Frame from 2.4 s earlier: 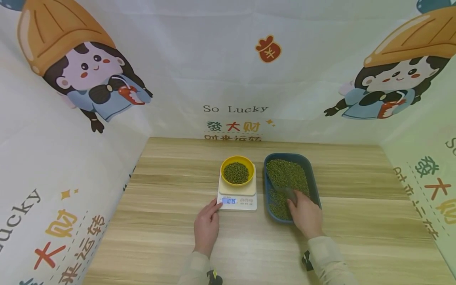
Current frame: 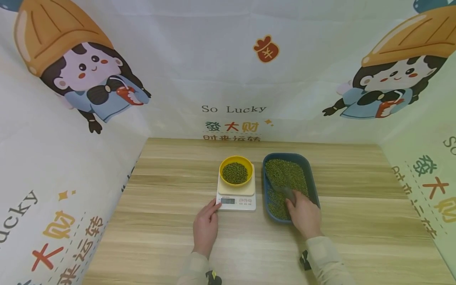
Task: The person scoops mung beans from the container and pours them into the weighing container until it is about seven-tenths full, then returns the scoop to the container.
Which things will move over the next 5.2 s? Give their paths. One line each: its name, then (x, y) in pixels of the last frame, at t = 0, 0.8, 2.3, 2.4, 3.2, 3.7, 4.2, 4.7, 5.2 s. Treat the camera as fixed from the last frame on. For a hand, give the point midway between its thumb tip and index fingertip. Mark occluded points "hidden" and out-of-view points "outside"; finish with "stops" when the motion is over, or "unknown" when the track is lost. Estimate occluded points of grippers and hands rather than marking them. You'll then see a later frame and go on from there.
clear plastic scoop: (281, 188) (281, 188) (281, 187) (282, 187) (282, 183) (283, 179) (286, 176) stops
right hand: (280, 192) (280, 192) (280, 191) (280, 191) (281, 190) (282, 188) (284, 187) stops

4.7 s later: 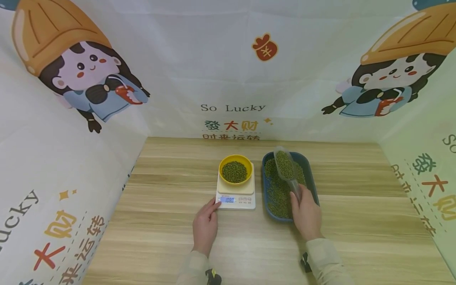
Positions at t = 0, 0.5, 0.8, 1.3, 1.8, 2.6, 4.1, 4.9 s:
clear plastic scoop: (288, 173) (288, 173) (290, 169) (287, 155) (265, 157) (263, 165) (262, 161) (259, 163)
right hand: (286, 185) (287, 185) (289, 181) (288, 166) (272, 163) (268, 164) stops

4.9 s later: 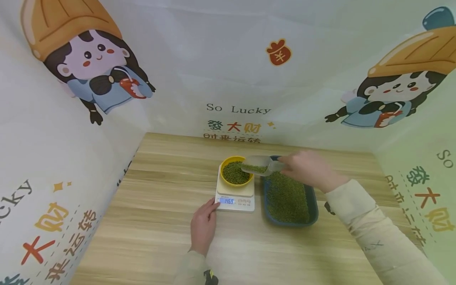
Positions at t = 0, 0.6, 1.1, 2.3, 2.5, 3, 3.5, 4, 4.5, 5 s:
clear plastic scoop: (264, 165) (261, 167) (263, 168) (307, 186) (312, 192) (316, 209) (298, 199) (285, 188) (282, 183) (282, 183)
right hand: (271, 166) (268, 166) (269, 167) (308, 182) (314, 188) (314, 202) (297, 196) (282, 189) stops

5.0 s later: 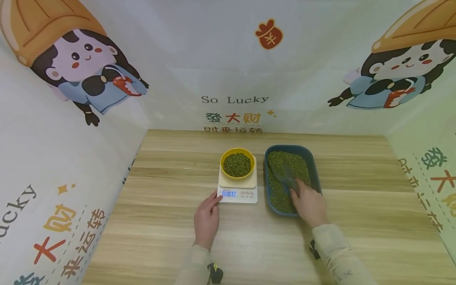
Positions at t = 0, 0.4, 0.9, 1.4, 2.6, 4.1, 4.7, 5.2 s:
clear plastic scoop: (284, 174) (284, 173) (284, 171) (284, 169) (288, 163) (281, 170) stops

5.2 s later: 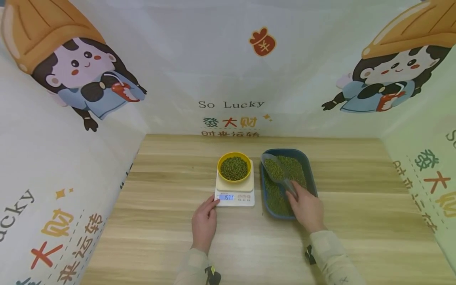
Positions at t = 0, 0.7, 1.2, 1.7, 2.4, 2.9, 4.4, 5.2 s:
clear plastic scoop: (278, 173) (278, 173) (278, 173) (278, 173) (278, 173) (279, 171) (259, 163) (257, 160)
right hand: (279, 183) (279, 184) (279, 184) (279, 184) (279, 184) (280, 182) (265, 162) (263, 158)

